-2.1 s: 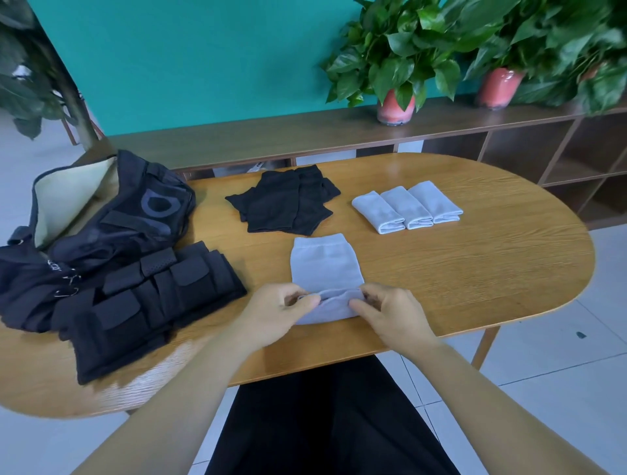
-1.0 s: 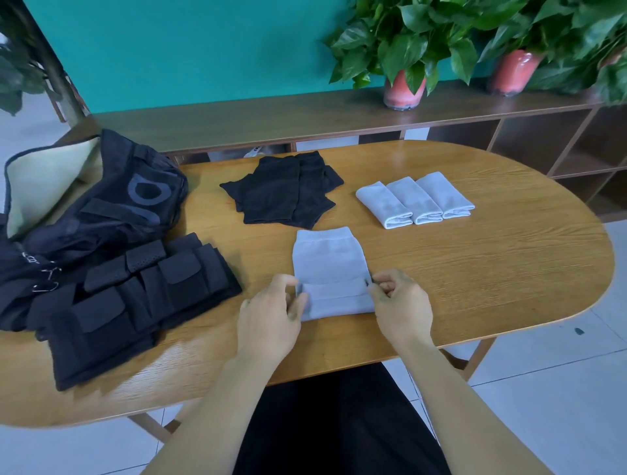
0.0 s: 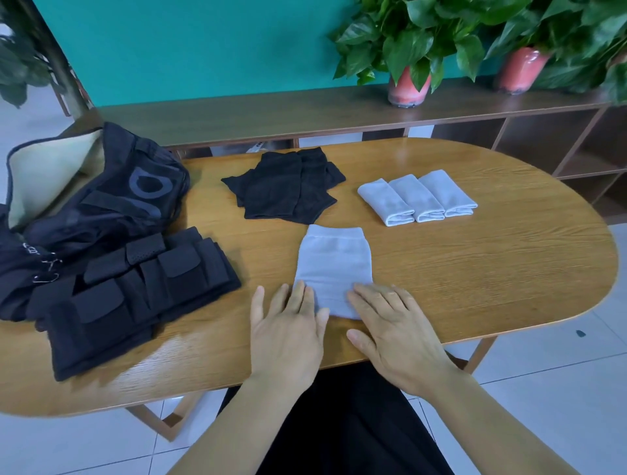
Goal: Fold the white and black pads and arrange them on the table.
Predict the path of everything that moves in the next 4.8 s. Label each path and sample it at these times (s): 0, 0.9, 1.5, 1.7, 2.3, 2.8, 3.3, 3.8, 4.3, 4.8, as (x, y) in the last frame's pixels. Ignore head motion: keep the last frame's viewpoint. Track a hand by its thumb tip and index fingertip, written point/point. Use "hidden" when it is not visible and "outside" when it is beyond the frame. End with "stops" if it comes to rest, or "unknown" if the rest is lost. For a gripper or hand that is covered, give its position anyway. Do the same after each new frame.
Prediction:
white fabric pad: (334, 272) (336, 267) (347, 270) (345, 276) (351, 290) (335, 273) (339, 285) (341, 284) (345, 307) (339, 294)
left hand: (320, 311)/(304, 308) (343, 296)/(340, 292) (342, 279)/(333, 266) (333, 281)/(333, 264) (327, 286)/(342, 268) (348, 296)/(336, 308) (319, 301)/(325, 287) (355, 348)/(343, 314) (341, 351)/(335, 352) (317, 292)/(302, 320)
right hand: (349, 323)/(353, 295) (363, 263)/(354, 263) (369, 254)/(353, 248) (379, 274)/(365, 267) (388, 290)/(370, 282) (362, 265)/(341, 265) (381, 306)/(365, 291) (379, 309)/(364, 287) (396, 349)/(375, 328) (369, 289)/(377, 306)

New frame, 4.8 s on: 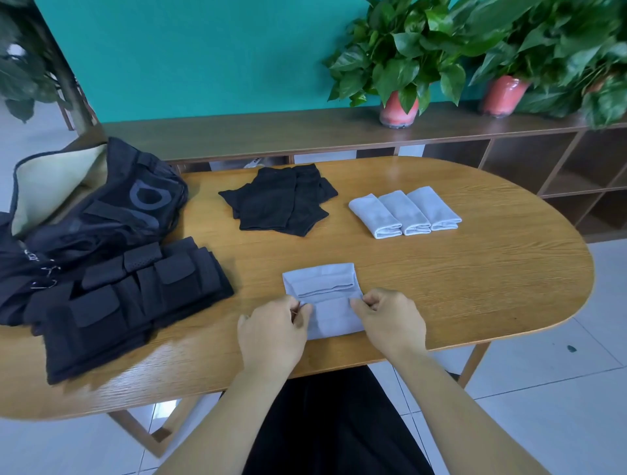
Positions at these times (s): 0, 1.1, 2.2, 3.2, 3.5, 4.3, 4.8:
white fabric pad: (326, 301) (321, 294) (325, 289) (321, 279) (317, 279) (338, 284) (343, 240)
left hand: (305, 298)/(290, 325) (312, 344)/(304, 321) (306, 290)/(286, 303) (270, 254)/(265, 248) (304, 286)/(308, 262) (318, 275)/(317, 270) (315, 237)/(326, 232)
right hand: (354, 296)/(362, 313) (337, 342)/(348, 307) (354, 292)/(358, 299) (372, 251)/(369, 246) (328, 294)/(322, 261) (361, 310)/(358, 291) (339, 276)/(360, 270)

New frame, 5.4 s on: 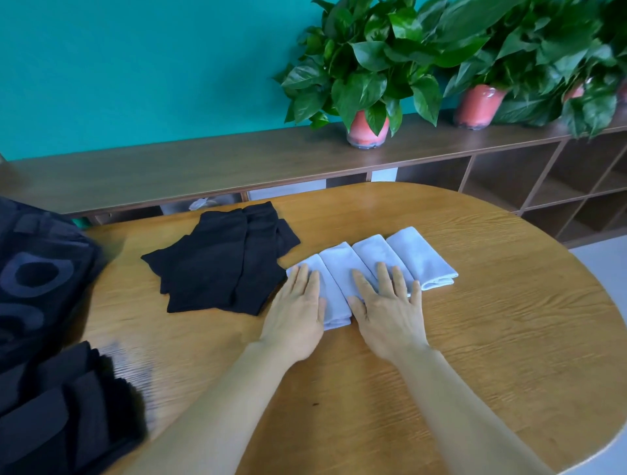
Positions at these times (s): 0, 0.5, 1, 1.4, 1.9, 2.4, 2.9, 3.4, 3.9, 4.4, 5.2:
white fabric pad: (325, 291) (333, 278) (317, 280) stops
black fabric pad: (209, 261) (209, 261) (209, 261) (203, 250) (231, 347) (252, 428) (245, 431) (266, 444) (267, 433) (263, 422) (252, 465)
left hand: (320, 292)/(312, 263) (325, 276)/(321, 251) (203, 326)/(190, 290) (173, 326)/(159, 279) (170, 362)/(172, 318) (221, 437)/(217, 380) outside/(210, 400) (224, 401)/(218, 361) (242, 408)/(224, 336) (243, 382)/(219, 327) outside
right hand: (352, 293)/(357, 265) (363, 286)/(371, 263) (244, 298)/(238, 272) (246, 291)/(228, 283) (279, 403)/(269, 406) (270, 459)/(264, 399) outside/(285, 396) (275, 386)/(271, 348) (250, 386)/(260, 323) (257, 371)/(274, 310) outside

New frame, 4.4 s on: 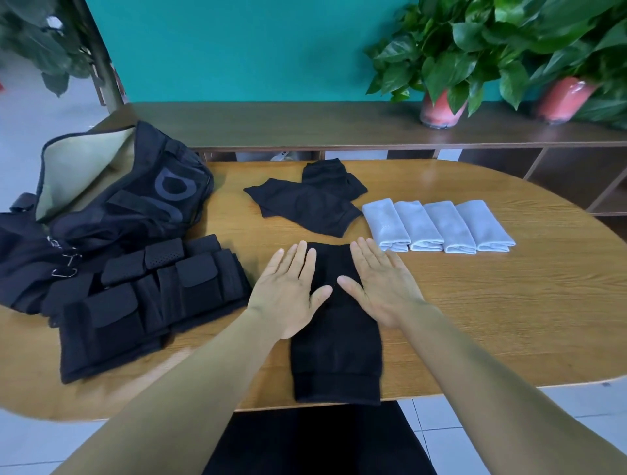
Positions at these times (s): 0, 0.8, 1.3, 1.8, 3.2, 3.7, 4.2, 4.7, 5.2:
black fabric pad: (335, 318) (338, 330) (340, 311) (340, 307) (353, 314) (349, 298) (361, 304) (373, 316) (363, 311)
left hand: (330, 281)/(311, 243) (330, 418)/(327, 381) (320, 321)/(298, 346) (320, 321)/(299, 322) (321, 327)/(324, 307) (364, 346)/(355, 328) (358, 308)/(351, 290) (356, 327)/(364, 313) (341, 326)/(346, 332)
right hand: (342, 275)/(354, 239) (371, 423)/(363, 380) (375, 327)/(396, 354) (380, 322)/(389, 334) (339, 400)/(334, 361) (382, 300)/(369, 286) (387, 308)/(380, 297) (401, 320)/(395, 307) (405, 331)/(398, 328)

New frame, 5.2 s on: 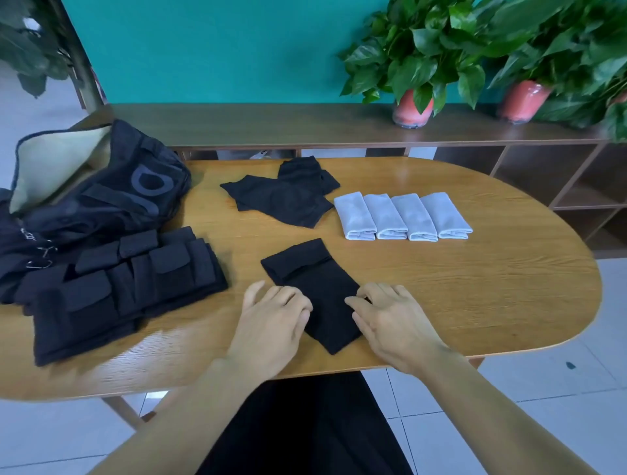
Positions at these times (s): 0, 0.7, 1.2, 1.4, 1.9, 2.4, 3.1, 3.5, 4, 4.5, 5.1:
black fabric pad: (322, 294) (311, 309) (310, 307) (311, 301) (311, 302) (309, 299) (311, 297) (312, 284) (313, 281) (308, 280) (306, 281)
left hand: (301, 308)/(307, 313) (311, 385)/(310, 351) (298, 312)/(274, 331) (299, 300)/(286, 295) (276, 304)/(272, 294) (294, 346)/(295, 318) (306, 338)/(316, 296) (294, 271)/(291, 282) (285, 262)/(275, 276) (253, 256)/(262, 249) (285, 274)/(287, 281)
right hand: (359, 309)/(356, 310) (346, 380)/(328, 333) (340, 311)/(341, 307) (343, 306)/(342, 313) (361, 304)/(361, 300) (323, 353)/(329, 314) (334, 327)/(318, 307) (333, 277)/(331, 283) (336, 259)/(337, 265) (358, 252)/(358, 256) (328, 271)/(325, 282)

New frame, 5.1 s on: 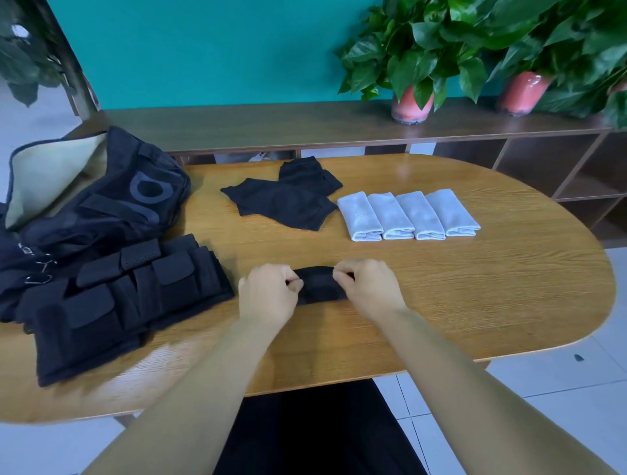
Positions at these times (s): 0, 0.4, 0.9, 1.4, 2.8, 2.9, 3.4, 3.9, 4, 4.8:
black fabric pad: (318, 284) (324, 289) (370, 264) (446, 203) (460, 202) stops
black fabric pad: (280, 203) (280, 203) (280, 203) (280, 203) (280, 203) (280, 203) (284, 210) (291, 249) (296, 257) (301, 295)
left hand: (296, 278)/(298, 284) (302, 290)/(280, 284) (353, 245)/(339, 239) (417, 177)/(441, 177) (339, 208)/(342, 223) (316, 221)/(319, 218) (278, 242)/(278, 224) (302, 276)/(290, 249) (304, 285)/(294, 255) (303, 322)/(289, 281)
right hand: (341, 272)/(338, 285) (340, 277)/(345, 266) (393, 265)/(399, 251) (473, 208)/(471, 205) (406, 215)/(399, 220) (362, 239)/(359, 234) (306, 246)/(309, 245) (336, 259)/(328, 266) (343, 255)/(334, 251) (306, 330)/(311, 285)

